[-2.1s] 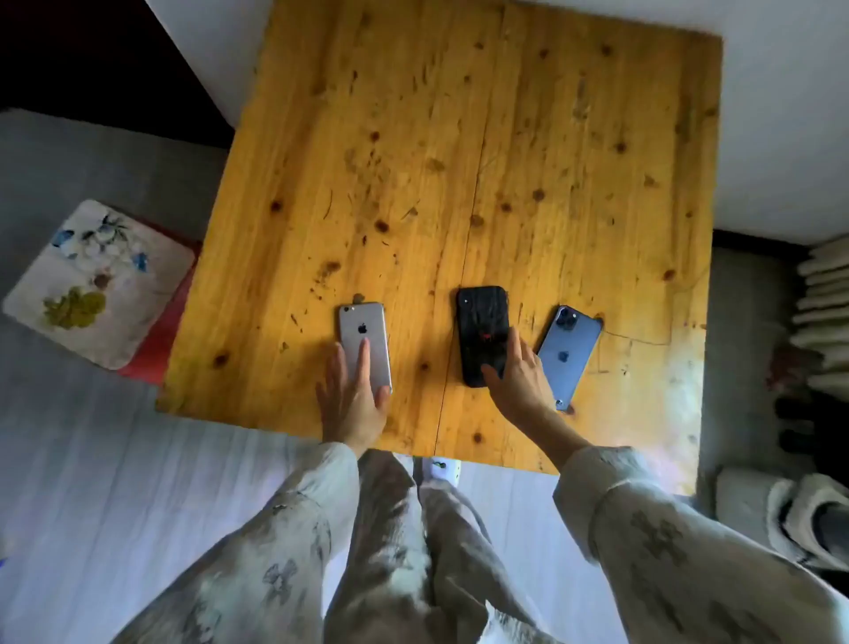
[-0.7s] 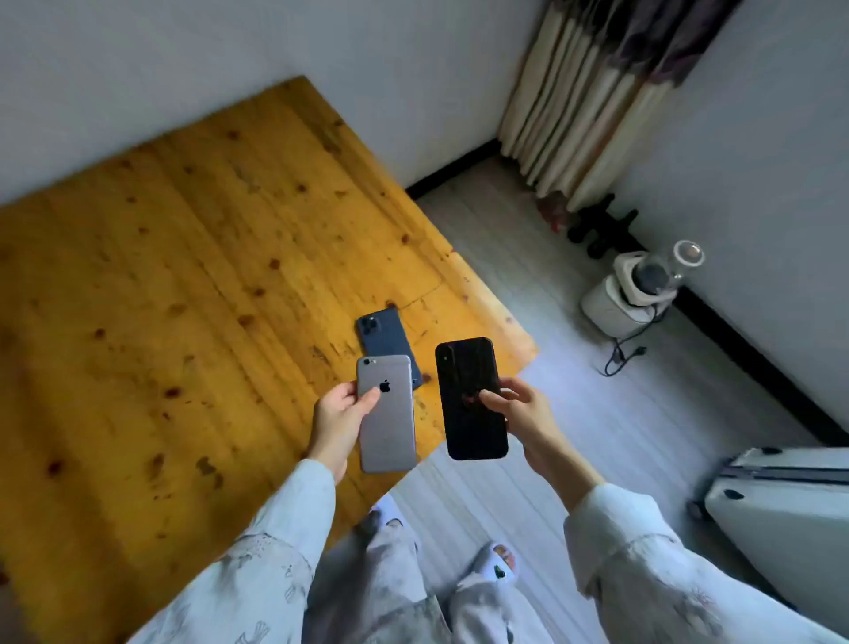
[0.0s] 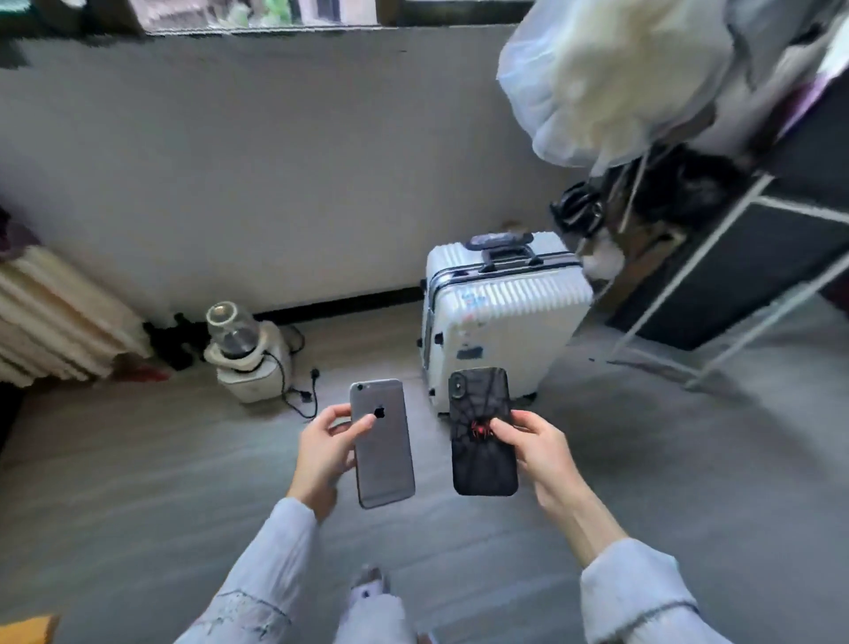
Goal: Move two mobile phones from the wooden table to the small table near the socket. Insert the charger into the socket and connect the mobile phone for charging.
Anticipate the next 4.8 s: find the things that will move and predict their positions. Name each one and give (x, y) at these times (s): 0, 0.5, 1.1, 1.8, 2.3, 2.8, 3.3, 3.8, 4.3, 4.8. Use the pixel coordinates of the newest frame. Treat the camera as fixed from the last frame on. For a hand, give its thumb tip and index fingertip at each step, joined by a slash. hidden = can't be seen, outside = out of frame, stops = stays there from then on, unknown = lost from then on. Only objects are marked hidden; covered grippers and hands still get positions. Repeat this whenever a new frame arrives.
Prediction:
silver iPhone: (382, 442) (642, 310) outside outside outside outside outside stops
black phone with spider case: (482, 432) (736, 358) outside outside outside outside outside outside stops
left hand: (373, 419)/(368, 413) (645, 290)/(644, 290) outside outside outside outside outside outside outside outside
right hand: (489, 425)/(490, 415) (749, 358)/(753, 355) outside outside outside outside outside outside outside outside

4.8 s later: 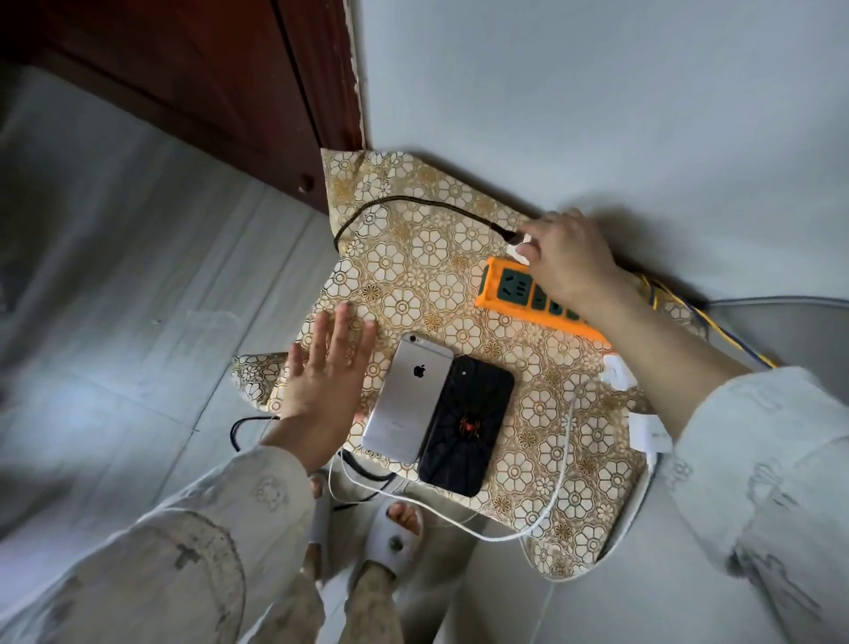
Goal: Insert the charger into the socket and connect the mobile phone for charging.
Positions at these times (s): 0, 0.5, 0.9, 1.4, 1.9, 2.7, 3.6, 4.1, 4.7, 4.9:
small white charger for the black cable: (521, 247) (548, 271) (549, 279) (542, 285) (535, 283) (528, 285) stops
black multi-head charging cable: (398, 199) (412, 229) (426, 227) (426, 232) (414, 236) (403, 249) (367, 236) (297, 333) outside hidden
left hand: (335, 393)/(361, 310) (338, 394)/(362, 311) (336, 392)/(364, 312) (348, 400)/(364, 312) (344, 396)/(364, 311) (337, 390)/(358, 310) (312, 402)/(330, 349) (254, 383)/(265, 332) outside/(6, 450) unknown
right hand: (522, 243)/(523, 226) (523, 280)/(538, 249) (532, 291)/(531, 257) (530, 298)/(540, 257) (524, 300)/(539, 260) (520, 305)/(528, 273) (375, 220)/(389, 237) (366, 299)/(320, 313) outside/(175, 504) unknown

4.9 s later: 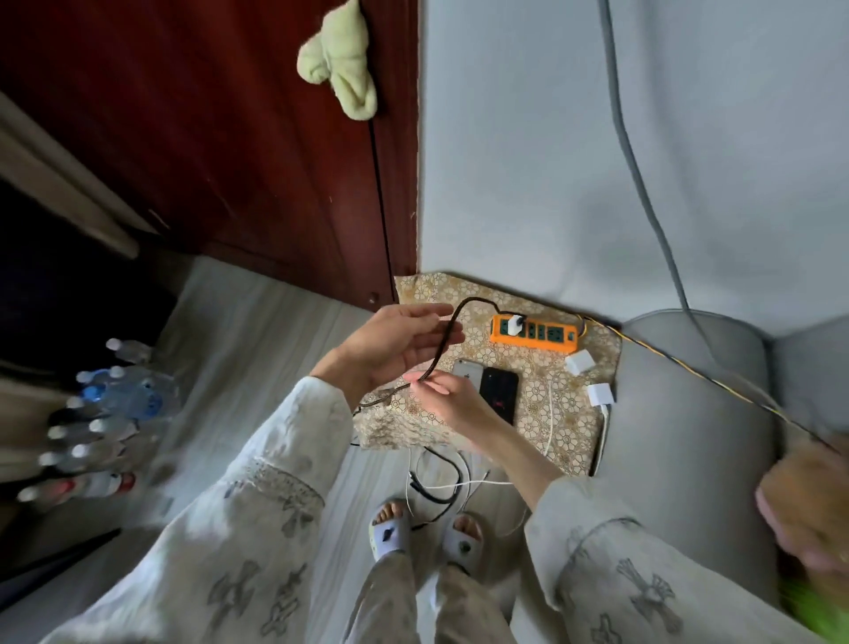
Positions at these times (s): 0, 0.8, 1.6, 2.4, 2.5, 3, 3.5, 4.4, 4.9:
black multi-head charging cable: (434, 361) (427, 301) (467, 190) (430, 130) (429, 139) (495, 50) (447, 50) (501, 28) (551, 141)
left hand: (436, 320)/(454, 311) (403, 358)/(411, 375) (382, 134)/(416, 135) outside outside (318, 52)/(297, 3) outside outside/(300, 42) (462, 63)/(468, 123)
right hand: (411, 383)/(403, 389) (544, 246)/(515, 249) (457, 226)/(448, 235) (429, 253)/(401, 264) (447, 275)/(428, 278) (564, 82)/(533, 94) (471, 238)/(458, 253) (580, 200)/(558, 217) (555, 209)/(536, 226)

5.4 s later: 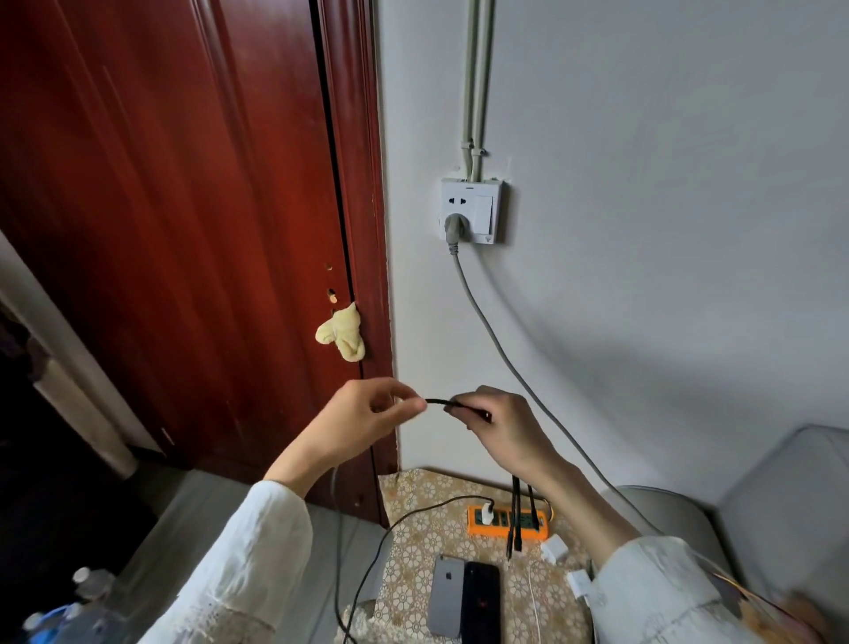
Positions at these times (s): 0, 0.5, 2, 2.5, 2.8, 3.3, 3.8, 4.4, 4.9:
silver iPhone: (446, 596) (446, 596) (446, 596) (446, 596) (446, 596) (446, 596) (446, 596) (443, 591) (426, 582)
black multi-head charging cable: (438, 401) (456, 412) (441, 456) (425, 499) (392, 528) (354, 613) (348, 642) (355, 598) (366, 593)
left hand: (423, 399)/(422, 406) (426, 417)/(426, 444) (447, 433)/(456, 433) (412, 457)/(422, 434) (403, 494)/(409, 512) (363, 609)/(373, 612) (352, 632)/(361, 635) (354, 589)/(360, 597) (368, 588)/(377, 583)
right hand: (450, 407)/(442, 407) (487, 403)/(483, 400) (452, 389)/(447, 395) (438, 424)/(433, 429) (426, 467)/(421, 472) (449, 574)/(449, 575) (420, 587)/(462, 575) (423, 595)/(456, 570) (414, 572)/(424, 575)

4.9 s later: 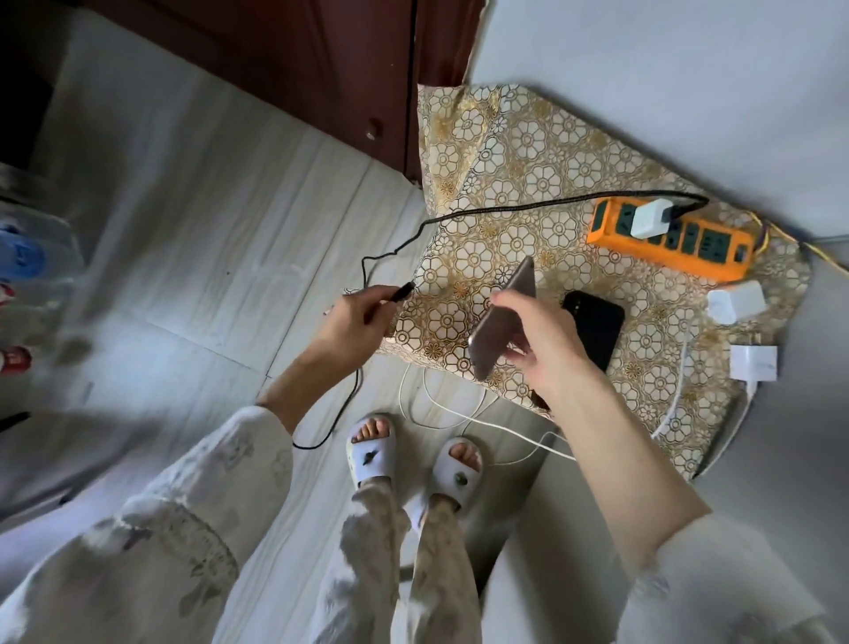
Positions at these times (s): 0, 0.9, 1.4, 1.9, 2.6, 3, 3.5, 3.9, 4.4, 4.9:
silver iPhone: (501, 319) (504, 338) (501, 342) (500, 318) (493, 285) stops
larger white charger for the white cable: (736, 303) (736, 303) (736, 303) (736, 303) (736, 303) (736, 303) (736, 303) (724, 303) (745, 298) (716, 231)
black multi-head charging cable: (385, 303) (422, 347) (429, 347) (451, 378) (439, 203) stops
white charging cable: (511, 433) (511, 433) (511, 433) (511, 433) (511, 433) (511, 433) (511, 433) (511, 433) (635, 438) (632, 400)
left hand: (389, 302)/(405, 295) (442, 362)/(457, 354) (431, 381)/(437, 374) (439, 374)/(442, 352) (390, 365)/(407, 303) (386, 364)/(407, 304) (499, 359)/(507, 293) (538, 344)/(542, 267) (533, 347)/(541, 269) (527, 351)/(540, 268)
right hand: (484, 300)/(499, 303) (502, 304)/(506, 326) (480, 314)/(497, 333) (470, 304)/(496, 305) (460, 274)/(534, 254) (455, 315)/(507, 283) (662, 327)/(682, 315) (742, 333)/(747, 288) (728, 320)/(755, 280) (702, 259)/(717, 211)

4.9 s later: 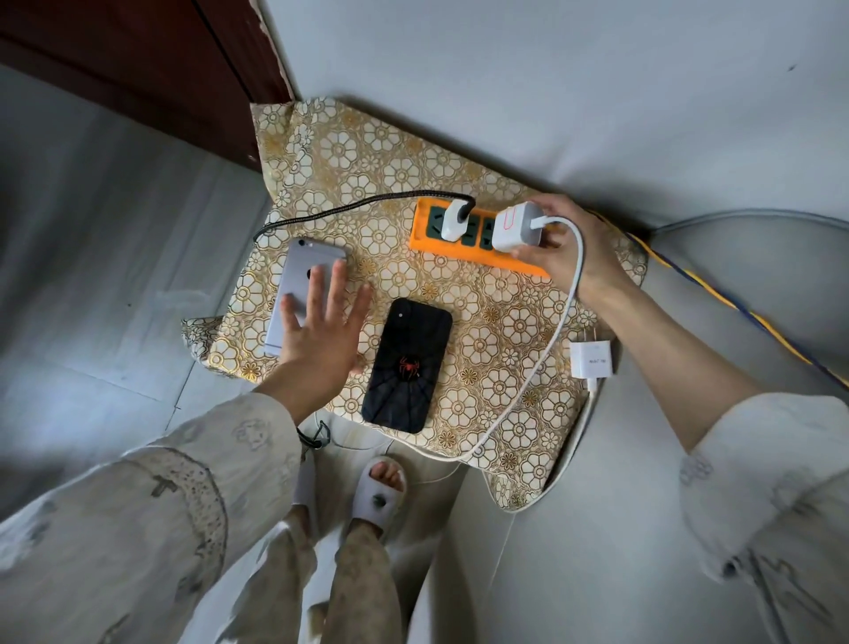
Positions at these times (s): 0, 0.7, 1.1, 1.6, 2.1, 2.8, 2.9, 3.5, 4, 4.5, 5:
larger white charger for the white cable: (516, 227) (500, 224) (494, 226) stops
white charging cable: (511, 405) (513, 402) (516, 394) (520, 382) (462, 440) (344, 463) (310, 462) (492, 583) hidden hidden hidden
left hand: (360, 363)/(360, 277) (359, 363)/(358, 276) (358, 363)/(359, 275) (355, 356)/(360, 274) (322, 383)/(337, 325) (268, 584)/(281, 618) (241, 581)/(257, 636) outside/(211, 588) unknown
right hand: (509, 256)/(520, 207) (489, 244)/(496, 205) (487, 248)/(493, 200) (517, 293)/(520, 289) (442, 451)/(429, 454) (449, 559)/(428, 529) (408, 623)/(396, 558) outside unknown

